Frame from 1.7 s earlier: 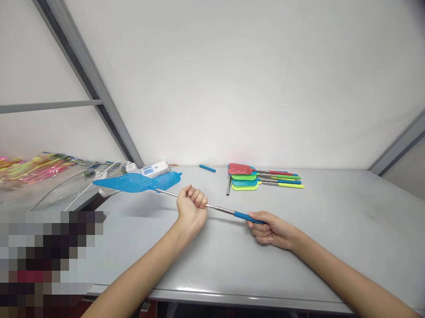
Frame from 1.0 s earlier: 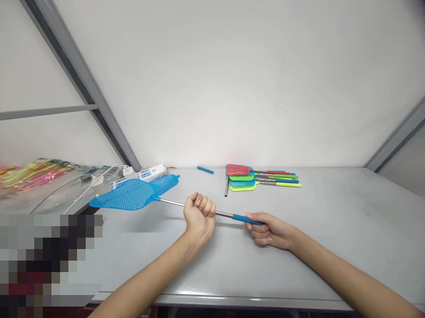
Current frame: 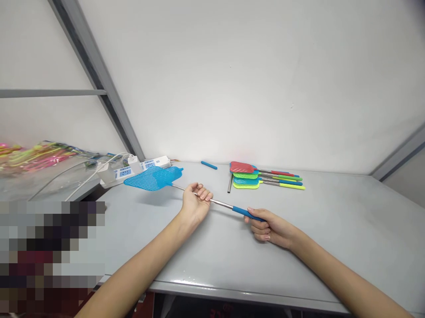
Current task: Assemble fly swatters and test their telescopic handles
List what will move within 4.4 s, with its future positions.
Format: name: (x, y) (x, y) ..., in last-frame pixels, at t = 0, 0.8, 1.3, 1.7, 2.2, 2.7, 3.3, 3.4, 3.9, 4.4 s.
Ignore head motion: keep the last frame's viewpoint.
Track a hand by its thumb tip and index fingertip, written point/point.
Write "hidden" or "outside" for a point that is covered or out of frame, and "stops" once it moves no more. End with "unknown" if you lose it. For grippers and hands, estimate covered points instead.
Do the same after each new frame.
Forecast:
blue telescopic fly swatter: (181, 188) (175, 198) (180, 182) (184, 178) (186, 194) (195, 202) (199, 207) stops
left hand: (199, 185)/(197, 189) (206, 190)/(204, 201) (197, 178)/(197, 184) (168, 165)/(178, 170) (180, 177)/(181, 190) (188, 186)/(190, 198) (193, 193)/(198, 205) stops
right hand: (252, 210)/(247, 222) (253, 210)/(251, 222) (254, 205)/(250, 217) (256, 208)/(255, 219) (257, 211)/(257, 222) (258, 211)/(257, 222) (258, 212)/(257, 223) (257, 212)/(257, 222) (258, 210)/(256, 223) (257, 213)/(252, 222)

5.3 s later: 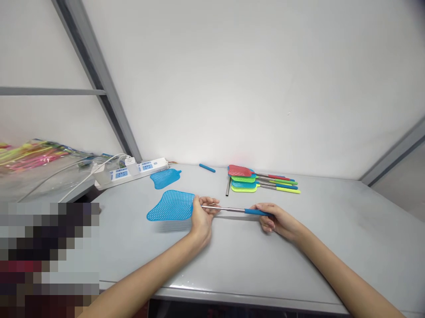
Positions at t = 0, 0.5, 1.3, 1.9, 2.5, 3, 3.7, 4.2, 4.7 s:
blue telescopic fly swatter: (205, 207) (212, 207) (215, 212) (214, 218) (213, 217) (213, 218) (216, 216) (213, 209) (217, 207)
left hand: (201, 197)/(209, 202) (213, 203)/(220, 204) (215, 207)/(231, 211) (220, 210)/(238, 216) (219, 208)/(237, 217) (222, 208)/(240, 218) (225, 207)/(238, 221) (224, 204)/(234, 208) (209, 198)/(218, 202)
right hand: (260, 206)/(251, 210) (263, 202)/(254, 207) (267, 203)/(258, 209) (258, 205)/(250, 211) (255, 212)/(247, 215) (252, 221)/(243, 219) (251, 218)/(244, 218) (250, 214)/(243, 218) (253, 214)/(244, 217)

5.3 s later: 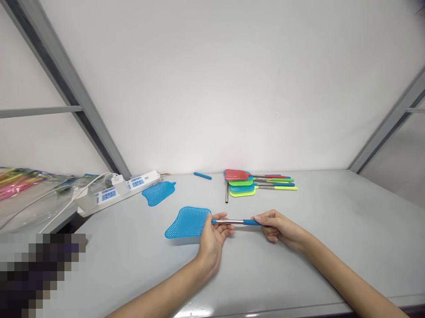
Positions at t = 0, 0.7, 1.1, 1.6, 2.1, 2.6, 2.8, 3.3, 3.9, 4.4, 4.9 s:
left hand: (214, 214)/(225, 215) (216, 212)/(229, 208) (217, 213)/(233, 213) (218, 214)/(233, 219) (217, 212)/(230, 220) stops

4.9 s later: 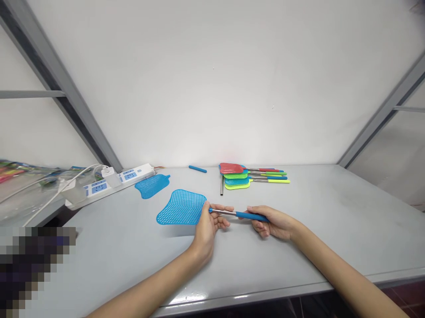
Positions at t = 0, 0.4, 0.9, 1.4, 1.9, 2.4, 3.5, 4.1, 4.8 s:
left hand: (212, 203)/(224, 208) (211, 203)/(222, 209) (212, 203)/(223, 209) (212, 204)/(222, 208) (215, 200)/(223, 207) (220, 200)/(231, 210) (222, 202)/(221, 217) stops
right hand: (251, 209)/(248, 218) (251, 209)/(250, 218) (250, 208)/(252, 218) (250, 208)/(249, 218) (252, 208)/(245, 219) (251, 220)/(251, 234) (250, 215)/(244, 225) (250, 211)/(243, 223) (261, 196)/(246, 203)

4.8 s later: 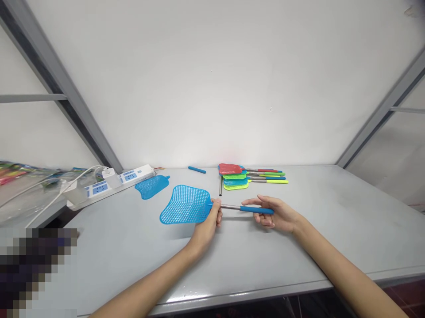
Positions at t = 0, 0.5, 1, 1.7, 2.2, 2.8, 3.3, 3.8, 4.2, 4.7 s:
blue telescopic fly swatter: (218, 205) (217, 205) (214, 208) (213, 206) (211, 206) (212, 212) (222, 212) (221, 209) (221, 207) (215, 203)
left hand: (219, 201)/(220, 215) (218, 203)/(220, 218) (216, 202)/(223, 222) (217, 204)/(227, 218) (215, 203)/(227, 214) (208, 213)/(224, 218) (224, 215)/(226, 224) (223, 210)/(229, 221) (224, 207)/(230, 221) (215, 201)/(226, 211)
right hand: (259, 197)/(244, 204) (254, 208)/(245, 206) (249, 213)/(238, 208) (247, 214)/(236, 208) (246, 214)/(242, 219) (250, 209)/(254, 214) (254, 205)/(264, 214) (253, 203)/(252, 218) (252, 206)/(246, 213) (248, 205)/(243, 212)

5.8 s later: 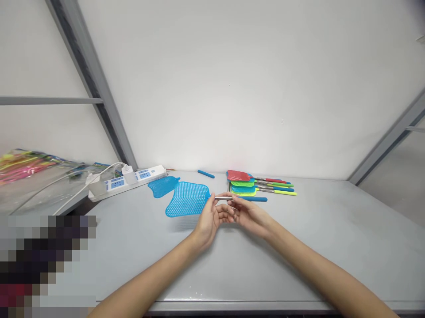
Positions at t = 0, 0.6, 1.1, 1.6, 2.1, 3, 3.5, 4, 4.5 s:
blue telescopic fly swatter: (216, 198) (254, 179) stops
metal telescopic rod: (228, 186) (228, 186) (228, 186) (228, 186) (228, 186) (231, 203) (232, 199) (238, 197) (249, 192)
blue mesh swatter head: (163, 185) (163, 185) (163, 185) (163, 185) (163, 185) (163, 185) (163, 185) (163, 186) (184, 190)
left hand: (216, 194)/(231, 196) (222, 199)/(229, 207) (231, 214)/(234, 207) (233, 215)/(234, 202) (234, 213)/(234, 201) (247, 235)/(250, 216) (248, 233)/(253, 214) (191, 191)/(183, 184) (203, 194)/(201, 191)
right hand: (236, 199)/(230, 196) (264, 177)/(264, 179) (262, 179)/(260, 182) (262, 180)/(261, 183) (262, 181)/(260, 183) (234, 196)/(231, 201) (234, 201)/(229, 194) (238, 195)/(235, 191) (247, 195)/(240, 183)

